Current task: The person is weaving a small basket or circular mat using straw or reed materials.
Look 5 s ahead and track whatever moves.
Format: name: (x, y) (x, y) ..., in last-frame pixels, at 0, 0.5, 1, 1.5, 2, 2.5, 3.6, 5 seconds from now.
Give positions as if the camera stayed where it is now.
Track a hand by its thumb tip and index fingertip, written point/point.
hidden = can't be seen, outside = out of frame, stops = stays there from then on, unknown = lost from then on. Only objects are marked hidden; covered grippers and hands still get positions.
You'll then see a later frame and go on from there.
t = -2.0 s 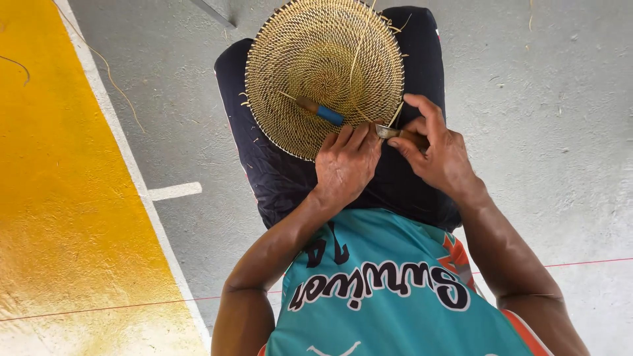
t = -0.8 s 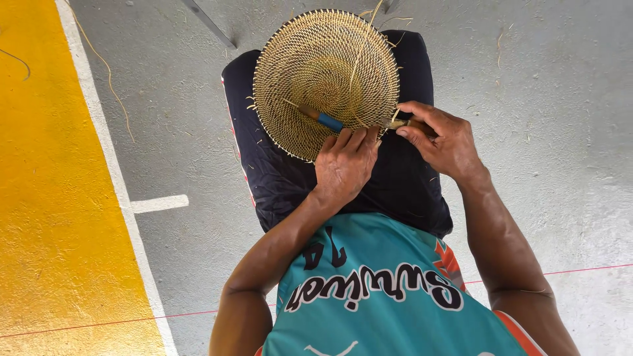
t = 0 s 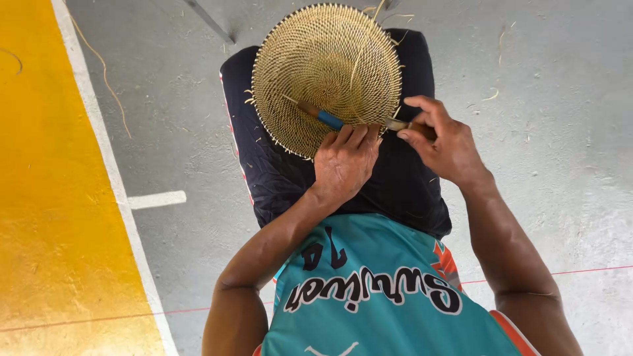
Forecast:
small wooden-handled knife: (407, 127) (406, 124) (411, 118) (411, 116) (414, 114) (405, 114) (402, 68) (391, 42)
left hand: (380, 140)/(374, 124) (380, 140)/(374, 125) (379, 139)/(374, 124) (380, 139)/(374, 123) (378, 141)/(374, 123) (377, 137)/(373, 119) (334, 106)/(321, 82) (260, 88)/(249, 73)
right hand: (402, 135)/(414, 98) (400, 133)/(407, 104) (402, 129)/(405, 103) (407, 128)/(405, 103) (410, 124)/(417, 99) (401, 125)/(403, 101) (383, 76)/(392, 43) (379, 44)/(386, 23)

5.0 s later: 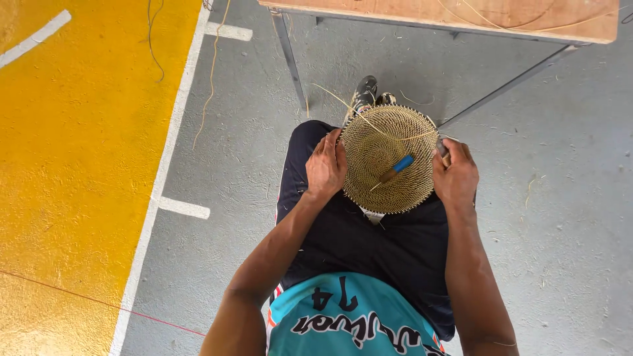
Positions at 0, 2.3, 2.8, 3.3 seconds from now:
round woven basket: (389, 159) (389, 145) (386, 161) (391, 181)
left hand: (340, 143)/(337, 131) (352, 111)/(362, 109) (354, 114)/(364, 112) (346, 113)/(346, 101)

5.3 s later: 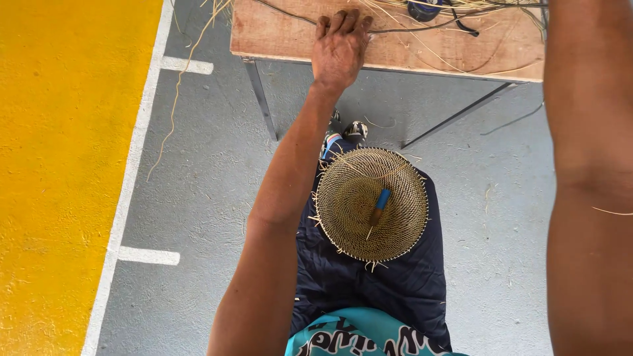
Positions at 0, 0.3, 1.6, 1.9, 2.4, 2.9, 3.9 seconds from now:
long dark reed strand: (394, 30) (387, 27) hidden hidden hidden (220, 129) (405, 205)
left hand: (366, 36)/(367, 16) (365, 32)/(365, 13) outside (180, 72)/(179, 76) unknown
right hand: outside/(531, 2) (517, 36)/(517, 38) (613, 130)/(605, 129) (554, 139)/(549, 138) unknown

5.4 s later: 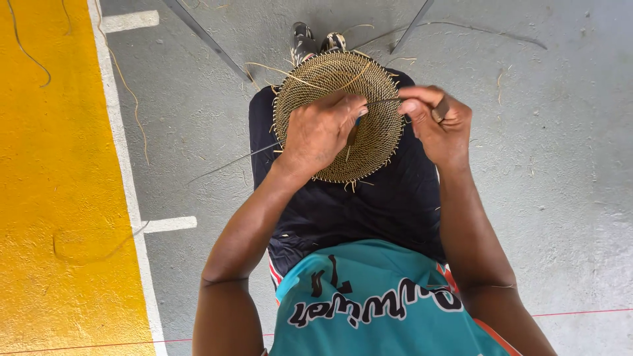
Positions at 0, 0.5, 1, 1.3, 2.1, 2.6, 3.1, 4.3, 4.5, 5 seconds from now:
small wooden-handled knife: (439, 111) (434, 98) (415, 96) (405, 108) (410, 116) (414, 124) (429, 104) (407, 108) (417, 105) (390, 103)
long dark reed strand: (376, 102) (383, 97) (385, 107) (382, 112) (380, 123) (376, 133) (360, 114) (363, 126) (355, 128) (348, 122)
left hand: (364, 111)/(361, 104) (376, 106)/(379, 103) (379, 117)/(380, 115) (377, 120)/(377, 120) (372, 135)/(374, 128) (369, 142)/(370, 134) (353, 121)/(355, 116) (355, 138)/(356, 131) (345, 140)/(348, 132) (336, 132)/(338, 126)
right hand: (403, 104)/(401, 95) (420, 100)/(416, 95) (406, 100)/(419, 82) (397, 115)/(407, 93) (405, 118)/(411, 100) (407, 125)/(415, 105) (433, 103)/(428, 94) (404, 111)/(408, 98) (427, 101)/(425, 88) (385, 107)/(392, 89)

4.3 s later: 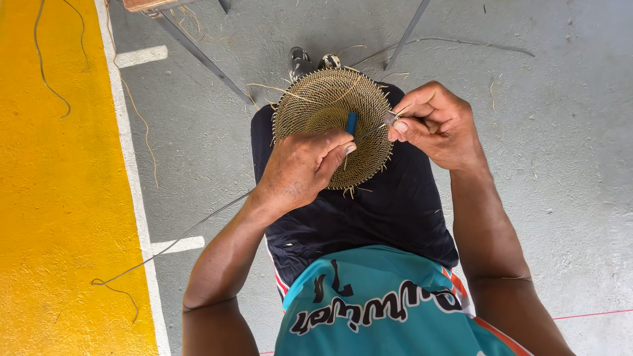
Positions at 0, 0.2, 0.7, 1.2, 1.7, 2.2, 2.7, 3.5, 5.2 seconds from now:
round woven basket: (333, 129) (333, 129) (333, 129) (333, 129) (333, 129) (333, 129) (333, 129) (334, 135) (346, 151)
small wooden-handled knife: (401, 120) (410, 117) (383, 116) (392, 122) (373, 114) (408, 111) hidden hidden hidden
long dark reed strand: (359, 138) (351, 140) (345, 135) (342, 140) (340, 116) (338, 129) (330, 150) (228, 133) (268, 128)
pale straw weaving strand: (305, 99) (305, 99) (305, 99) (305, 99) (305, 99) (305, 99) (318, 104) (334, 109) (349, 92)
left hand: (351, 149)/(352, 144) (342, 151)/(345, 145) (334, 145)/(336, 139) (330, 152)/(334, 146) (332, 129)/(335, 125) (333, 140)/(334, 138) (327, 158)/(336, 144) (278, 75)/(286, 61) (335, 109)/(332, 100)
right hand: (398, 123)/(400, 110) (420, 113)/(417, 101) (380, 120)/(385, 103) (394, 124)/(392, 112) (374, 118)/(373, 83) (398, 89)/(401, 81) outside (367, 94)/(365, 75) (558, 31)/(553, 24)

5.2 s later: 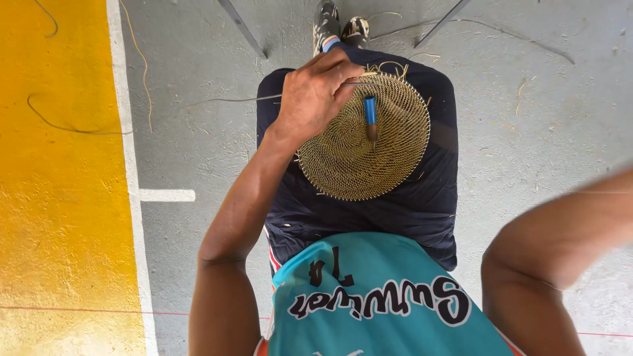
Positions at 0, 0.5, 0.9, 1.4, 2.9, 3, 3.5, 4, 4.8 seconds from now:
long dark reed strand: (277, 96) (272, 104) (273, 101) (275, 106) (277, 113) (276, 111) (273, 101) (275, 96) (275, 95)
pale straw weaving strand: (381, 71) (355, 166) (357, 169) (428, 205) (403, 38) (400, 27) (379, 23) (403, 28) (369, 46)
left hand: (357, 85)/(356, 74) (366, 93)/(354, 79) (363, 85)/(351, 81) (352, 92)/(356, 76) (350, 92)/(355, 81) (349, 91)/(353, 80) (342, 79)/(345, 69) (348, 75)/(345, 68) (344, 71)/(344, 66)
right hand: outside (416, 45)/(415, 47) (393, 100)/(395, 93) (389, 59)/(398, 52) (372, 71)/(371, 70) (372, 69)/(371, 69) (374, 92)/(380, 84) (360, 74)/(365, 67) (339, 152)/(336, 148)

